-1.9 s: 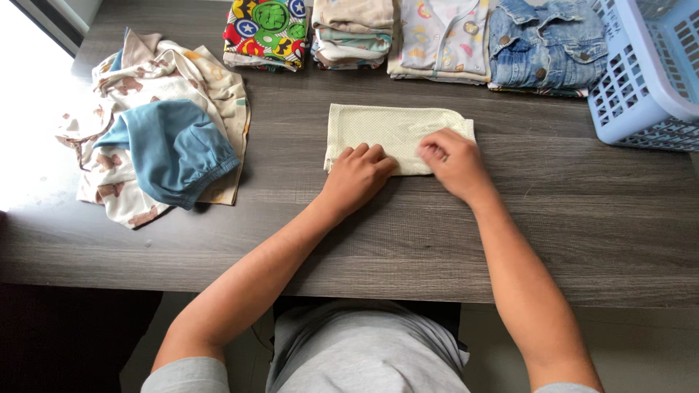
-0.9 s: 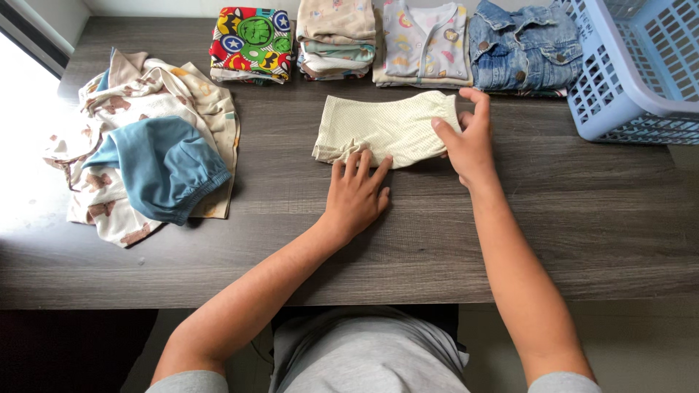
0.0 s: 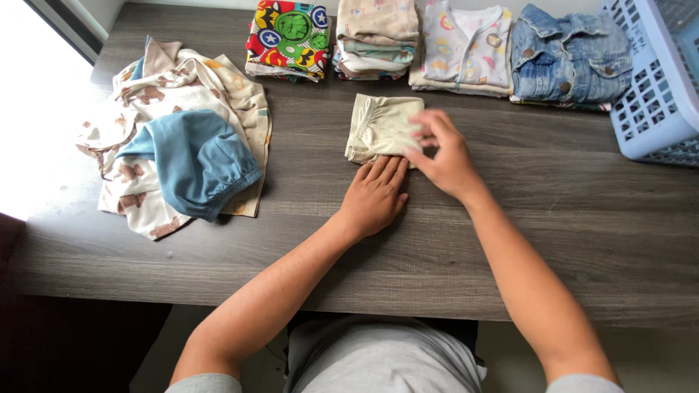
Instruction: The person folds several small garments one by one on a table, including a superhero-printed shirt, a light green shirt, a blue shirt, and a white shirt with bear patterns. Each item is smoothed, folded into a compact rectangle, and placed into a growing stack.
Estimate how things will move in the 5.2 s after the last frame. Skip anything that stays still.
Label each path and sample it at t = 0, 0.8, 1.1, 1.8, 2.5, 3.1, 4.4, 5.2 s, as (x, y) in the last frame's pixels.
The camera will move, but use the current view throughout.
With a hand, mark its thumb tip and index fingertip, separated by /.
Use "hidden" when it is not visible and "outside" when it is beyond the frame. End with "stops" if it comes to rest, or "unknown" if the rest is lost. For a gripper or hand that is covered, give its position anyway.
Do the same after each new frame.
pale green shorts: (384, 128) (388, 131) (380, 134) (376, 137) (380, 147) (380, 142) (389, 174) (348, 127)
left hand: (404, 196)/(402, 159) (372, 142)/(378, 136) (371, 158)/(372, 146) (369, 175)/(372, 168) (361, 129)/(351, 124) (380, 181)/(376, 146) (385, 173)/(385, 93) (325, 136)/(341, 135)
right hand: (404, 151)/(408, 119) (410, 158)/(411, 146) (414, 157)/(414, 146) (414, 156)/(406, 157) (404, 139)/(395, 131) (386, 160)/(386, 131) (397, 161)/(395, 137) (362, 111)/(358, 95)

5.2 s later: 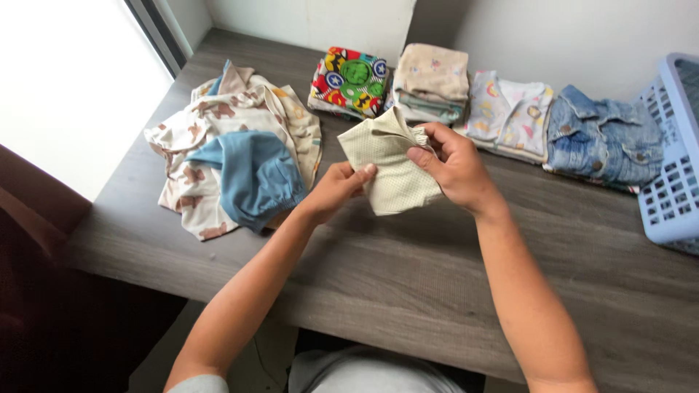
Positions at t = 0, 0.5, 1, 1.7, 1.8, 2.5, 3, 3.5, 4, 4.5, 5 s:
pale green shorts: (391, 164) (359, 60) (355, 64) (344, 66) (347, 67) stops
blue shorts: (258, 177) (258, 177) (258, 177) (258, 177) (258, 177) (258, 177) (248, 160) (409, 196) (455, 214) (436, 197) (440, 207)
left hand: (366, 167)/(380, 168) (338, 45)/(332, 55) (341, 65)/(327, 24) (327, 59)/(320, 19) (334, 56)/(331, 23) (291, 107)/(294, 84) (264, 186)/(249, 141) (439, 157)/(412, 134) (448, 158)/(464, 142) (438, 89)/(459, 76) (413, 203)/(415, 172)
right hand: (410, 153)/(408, 138) (386, 63)/(403, 39) (376, 83)/(376, 41) (361, 70)/(355, 43) (358, 73)/(359, 48) (317, 108)/(309, 97) (278, 185)/(275, 170) (460, 172)/(458, 131) (514, 179)/(511, 168) (493, 169)/(493, 146) (484, 208)/(510, 178)

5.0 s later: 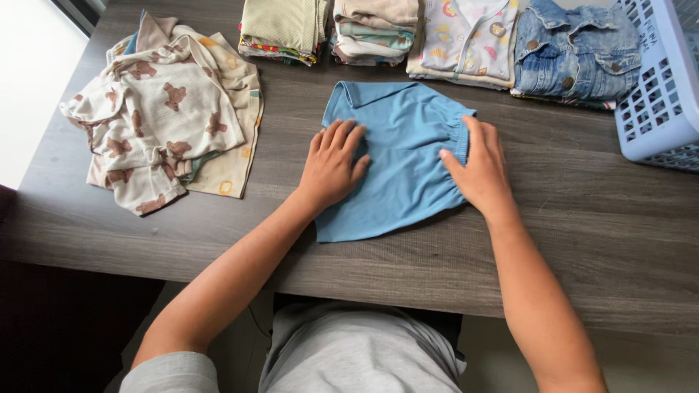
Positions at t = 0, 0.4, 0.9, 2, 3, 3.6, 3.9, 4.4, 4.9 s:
blue shorts: (395, 159) (387, 170) (393, 180) (392, 154) (379, 153) (382, 148) (389, 145) (405, 144) (426, 153)
left hand: (366, 159)/(364, 125) (343, 151)/(348, 128) (351, 95)/(350, 89) (351, 156)/(330, 148) (328, 238)/(320, 209) (311, 221)/(311, 213) (320, 185)/(314, 176) (355, 85)/(346, 60) (385, 99)/(376, 66)
right hand: (443, 155)/(465, 118) (452, 156)/(469, 130) (463, 131)/(471, 128) (420, 155)/(423, 132) (427, 207)/(431, 188) (445, 211)/(443, 200) (461, 189)/(457, 179) (491, 152)/(486, 144) (496, 126)/(497, 119)

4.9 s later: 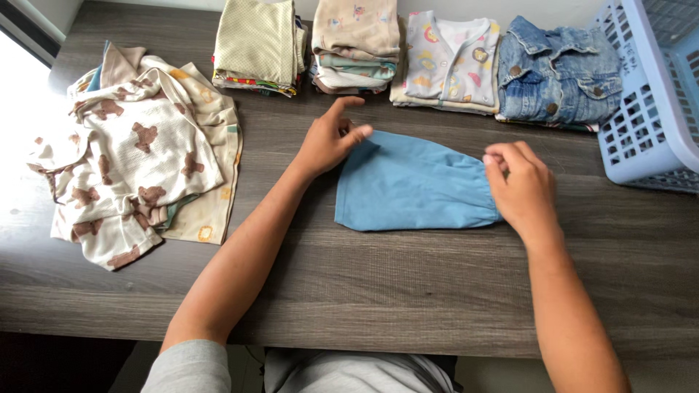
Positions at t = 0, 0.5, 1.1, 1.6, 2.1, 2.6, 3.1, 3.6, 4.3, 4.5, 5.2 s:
blue shorts: (415, 186) (410, 188) (415, 193) (414, 190) (412, 192) (411, 193) (411, 193) (408, 191) (390, 191) stops
left hand: (370, 135)/(359, 102) (357, 133)/(352, 98) (364, 142)/(361, 132) (360, 138)/(356, 108) (360, 145)/(359, 116) (368, 153)/(363, 121) (367, 150)/(364, 126) (356, 143)/(353, 139) (328, 154)/(322, 150) (329, 155)/(322, 151) (321, 152)/(315, 152)
right hand: (484, 161)/(485, 154) (377, 149)/(375, 143) (385, 160)/(374, 148) (375, 154)/(376, 147) (372, 148)/(375, 143) (373, 146)/(378, 142) (373, 145)/(373, 135) (392, 149)/(393, 144) (469, 184)/(473, 173) (465, 170)/(467, 160) (459, 167)/(462, 159)

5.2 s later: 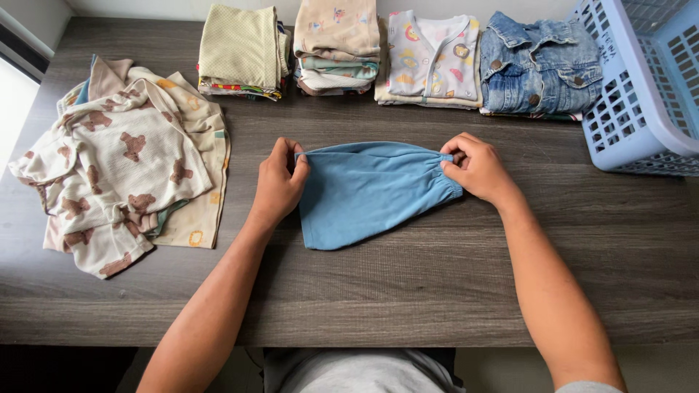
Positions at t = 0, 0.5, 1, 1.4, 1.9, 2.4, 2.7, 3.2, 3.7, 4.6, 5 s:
blue shorts: (374, 190) (381, 176) (401, 179) (374, 193) (376, 191) (378, 190) (378, 191) (382, 184) (377, 184) (361, 181) (369, 193)
left hand: (304, 154)/(298, 155) (293, 137)/(291, 136) (286, 137)/(281, 131) (312, 142)/(290, 107) (354, 184)/(352, 157) (355, 182)/(349, 148) (357, 179)/(358, 149) (372, 182)/(361, 147) (357, 184)/(346, 148) (312, 155)/(304, 126) (344, 155)/(338, 129)
right hand: (443, 164)/(445, 155) (471, 145)/(477, 141) (516, 144)/(521, 130) (441, 170)/(439, 160) (386, 162)/(397, 161) (403, 151)/(408, 137) (406, 158)/(405, 155) (416, 173)/(415, 160) (406, 188)/(421, 158) (376, 181)/(383, 148) (369, 185)/(371, 156)

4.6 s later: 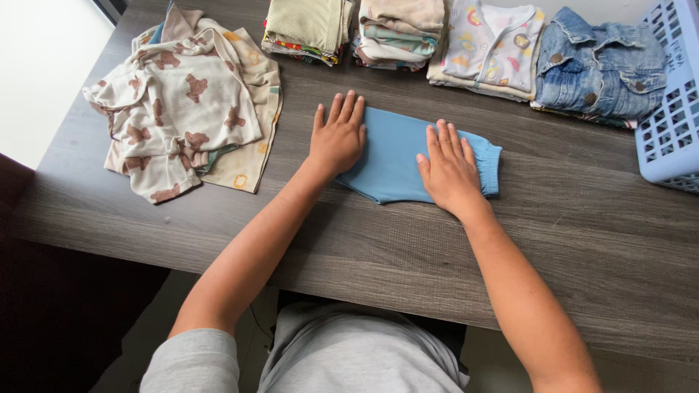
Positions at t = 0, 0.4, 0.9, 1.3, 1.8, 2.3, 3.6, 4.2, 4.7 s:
blue shorts: (404, 158) (410, 170) (414, 159) (413, 164) (420, 169) (422, 161) (430, 160) (432, 162) (423, 156)
left hand: (362, 127)/(359, 97) (392, 130)/(391, 104) (372, 127)/(363, 95) (389, 163)/(381, 131) (387, 214)/(389, 187) (392, 174)/(384, 166) (403, 196)/(414, 181) (421, 220)/(420, 179) (427, 223)/(427, 181)
right hand: (419, 159)/(431, 129) (412, 162)/(418, 135) (442, 159)/(465, 130) (432, 169)/(459, 141) (444, 183)/(447, 162) (412, 202)/(418, 189) (444, 181)/(451, 179) (488, 154)/(504, 145) (475, 128)/(480, 116)

